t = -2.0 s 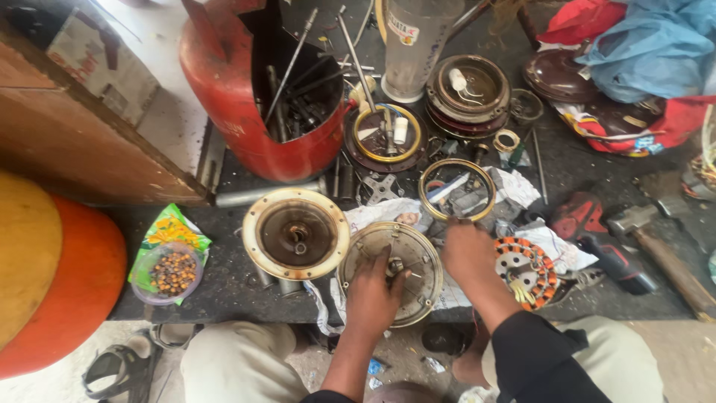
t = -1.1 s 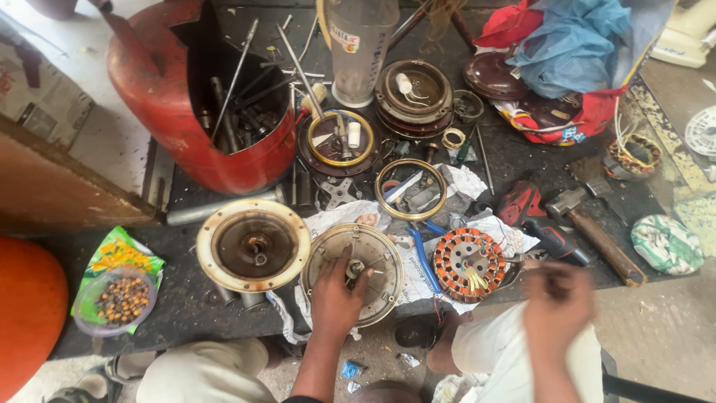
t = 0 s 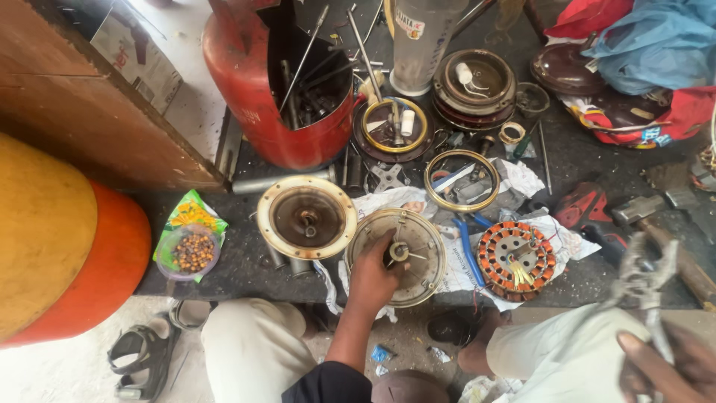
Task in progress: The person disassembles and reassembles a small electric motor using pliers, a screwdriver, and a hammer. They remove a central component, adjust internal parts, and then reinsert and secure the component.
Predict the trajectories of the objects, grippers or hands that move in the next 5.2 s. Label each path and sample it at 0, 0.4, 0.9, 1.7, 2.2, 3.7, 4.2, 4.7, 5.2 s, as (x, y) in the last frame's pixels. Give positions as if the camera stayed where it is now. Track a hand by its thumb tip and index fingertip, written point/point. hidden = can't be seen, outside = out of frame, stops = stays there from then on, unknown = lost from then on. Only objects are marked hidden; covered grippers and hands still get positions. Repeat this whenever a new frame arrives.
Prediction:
grey ribbed motor cover: (395, 257) (394, 258) (391, 256) (402, 250) (404, 248) (415, 240) (407, 230) (415, 238) (415, 241)
large steel pliers: (638, 297) (489, 317) (433, 309) (421, 275) (458, 298) (649, 204) (641, 179) (633, 155) (633, 155)
green-handled screwdriver: (525, 141) (525, 141) (525, 141) (525, 141) (525, 141) (525, 141) (528, 122) (488, 289) (443, 288)
left hand: (407, 266)/(393, 229) (406, 265)/(391, 237) (405, 261)/(391, 235) (406, 258)/(399, 232) (408, 256)/(400, 234) (424, 249)/(416, 225) (414, 238)/(406, 216) (422, 245)/(415, 222) (420, 249)/(416, 226)
right hand: (617, 346)/(622, 346) (507, 360)/(481, 326) (415, 326)/(416, 305) (421, 331)/(418, 304) (445, 316)/(453, 298) (617, 174)/(635, 175) (488, 131)/(506, 120) (497, 283)/(503, 268) (453, 298)/(459, 276)

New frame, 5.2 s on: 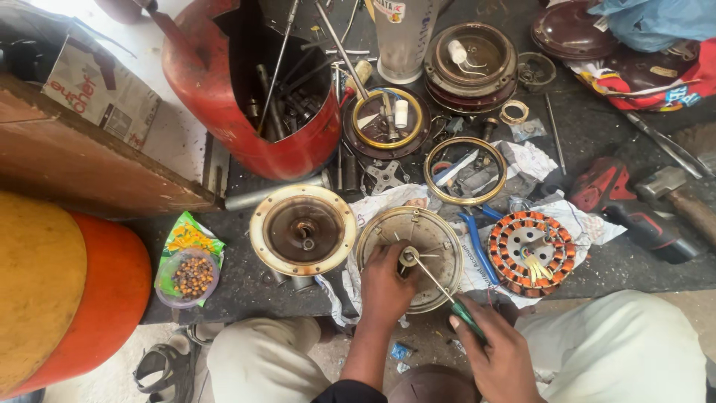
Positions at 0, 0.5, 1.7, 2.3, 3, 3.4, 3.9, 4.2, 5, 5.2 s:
grey ribbed motor cover: (409, 260) (413, 252) (409, 252) (408, 243) (403, 250) (403, 248) (402, 247) (403, 249) (416, 249) (418, 246)
green-handled screwdriver: (450, 299) (454, 289) (443, 287) (435, 286) (438, 282) (438, 281) (434, 275) (434, 274) (524, 189) (524, 189)
left hand: (417, 268)/(410, 243) (428, 256)/(415, 233) (423, 253)/(413, 235) (416, 253)/(405, 232) (412, 259)/(402, 236) (411, 255)/(402, 232) (412, 251)/(403, 231) (411, 255)/(402, 234) (432, 249)/(418, 231) (434, 246)/(420, 230)
right hand: (456, 323)/(462, 297) (458, 314)/(464, 288) (442, 309)/(447, 284) (428, 300)/(436, 283) (440, 294)/(433, 284) (433, 296)/(436, 279) (435, 294)/(438, 275) (437, 292)/(436, 274) (630, 204)/(638, 193) (646, 199)/(655, 194)

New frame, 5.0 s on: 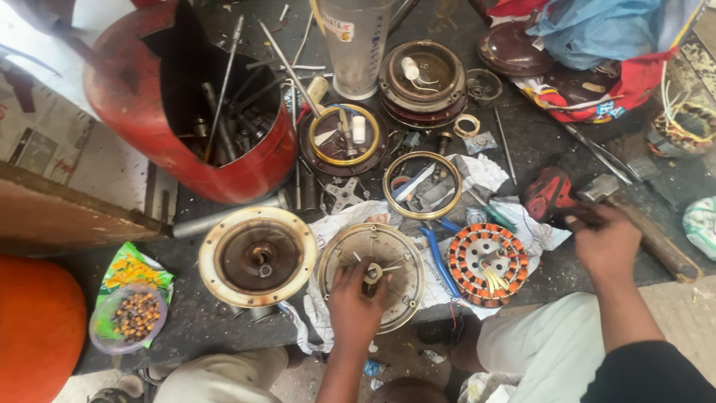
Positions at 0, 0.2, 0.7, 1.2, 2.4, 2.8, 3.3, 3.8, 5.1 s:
grey ribbed motor cover: (370, 278) (373, 274) (368, 275) (375, 272) (369, 285) (362, 293) (365, 293) (369, 290) (386, 285)
left hand: (386, 278)/(372, 259) (388, 274)/(374, 257) (384, 276)/(368, 258) (389, 273)/(376, 255) (384, 285)/(368, 267) (379, 290)/(364, 271) (381, 288)/(366, 271) (386, 287)/(371, 269) (400, 283)/(385, 263)
right hand: (570, 219)/(577, 209) (584, 214)/(591, 210) (488, 215)/(493, 202) (649, 221)/(663, 214) (580, 280)/(586, 282) (571, 282)/(576, 284) (566, 281)/(572, 285) (572, 277)/(575, 277) (587, 276)/(602, 265)

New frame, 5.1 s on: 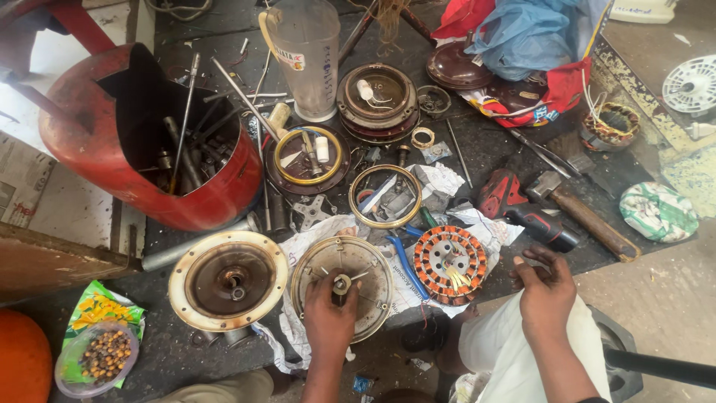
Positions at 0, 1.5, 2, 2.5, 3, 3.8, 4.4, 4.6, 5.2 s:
grey ribbed motor cover: (341, 289) (322, 305) (316, 310) (366, 394) (324, 318) stops
cream-rimmed motor cover: (228, 280) (227, 282) (227, 281) (187, 294) (149, 314) (169, 292) stops
left hand: (356, 286)/(341, 270) (224, 322)/(229, 321) (216, 329)/(238, 327) (175, 349)/(189, 342) (137, 362)/(155, 346) (175, 344)/(193, 350) (244, 322)/(248, 324) (245, 320)/(250, 323) (282, 343)/(269, 333)
right hand: (518, 261)/(530, 250) (511, 276)/(516, 274) (355, 332)/(350, 347) (401, 388)/(403, 386) (355, 367)/(351, 374) outside/(347, 402) outside/(350, 398) outside/(350, 399) (353, 396)/(358, 390)

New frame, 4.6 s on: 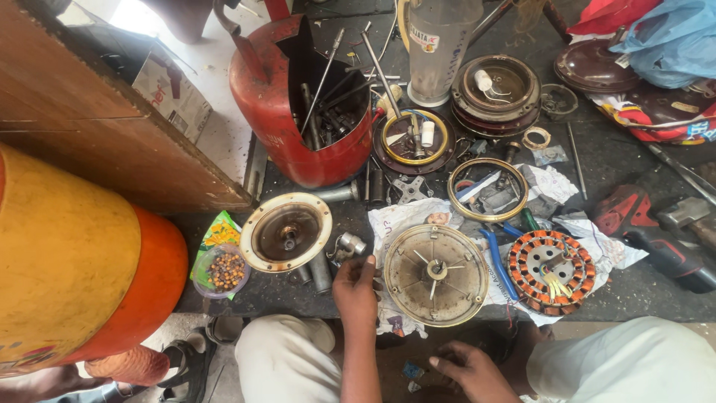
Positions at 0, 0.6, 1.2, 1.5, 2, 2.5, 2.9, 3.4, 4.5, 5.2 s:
grey ribbed motor cover: (435, 274) (435, 274) (439, 268) (435, 264) (433, 257) (432, 262) (434, 268) (432, 267) stops
stepped steel shaft: (511, 152) (511, 152) (511, 152) (511, 152) (502, 147) (623, 188) (464, 280) (421, 323) (428, 350) (426, 349)
left hand: (371, 258)/(371, 262) (401, 285)/(388, 274) (434, 296)/(396, 243) (436, 296)/(403, 241) (436, 286)/(408, 241) (423, 268)/(419, 243) (444, 271)/(431, 250) (449, 273)/(429, 254) (446, 273)/(427, 259) (448, 273)/(423, 259)
right hand: (433, 363)/(436, 361) (444, 357)/(446, 355) (550, 149)/(549, 142) (515, 150)/(531, 159) (481, 147)/(502, 151) (590, 189)/(576, 197) (468, 272)/(464, 275) (439, 335)/(440, 309) (443, 320)/(447, 304) (453, 346)/(450, 329)

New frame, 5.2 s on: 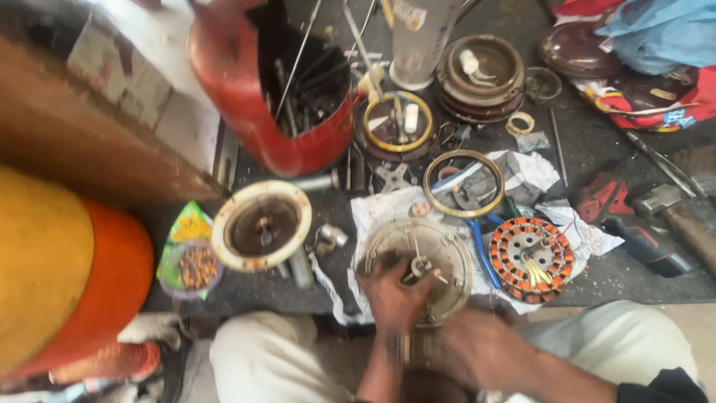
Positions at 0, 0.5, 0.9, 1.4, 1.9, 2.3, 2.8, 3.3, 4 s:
grey ribbed motor cover: (418, 272) (421, 272) (425, 272) (425, 270) (431, 268) (442, 268) (450, 261) (447, 261) (438, 246)
stepped steel shaft: (414, 349) (405, 354) (407, 362) (417, 346) (516, 325) (658, 255) (639, 203) (597, 202) (526, 168)
left hand: (440, 275)/(413, 260) (439, 279)/(416, 262) (443, 276)/(423, 258) (436, 278)/(417, 257) (451, 312)/(440, 297) (445, 283)/(418, 255) (460, 263)/(444, 245) (445, 258)/(446, 243) (436, 254)/(436, 233)
right hand: (446, 354)/(442, 336) (433, 365)/(438, 344) (432, 375)/(435, 357) (433, 370)/(437, 351) (522, 346)/(508, 354) (649, 270)/(638, 289) (633, 211)/(650, 197) (599, 214)/(605, 184) (507, 184)/(510, 160)

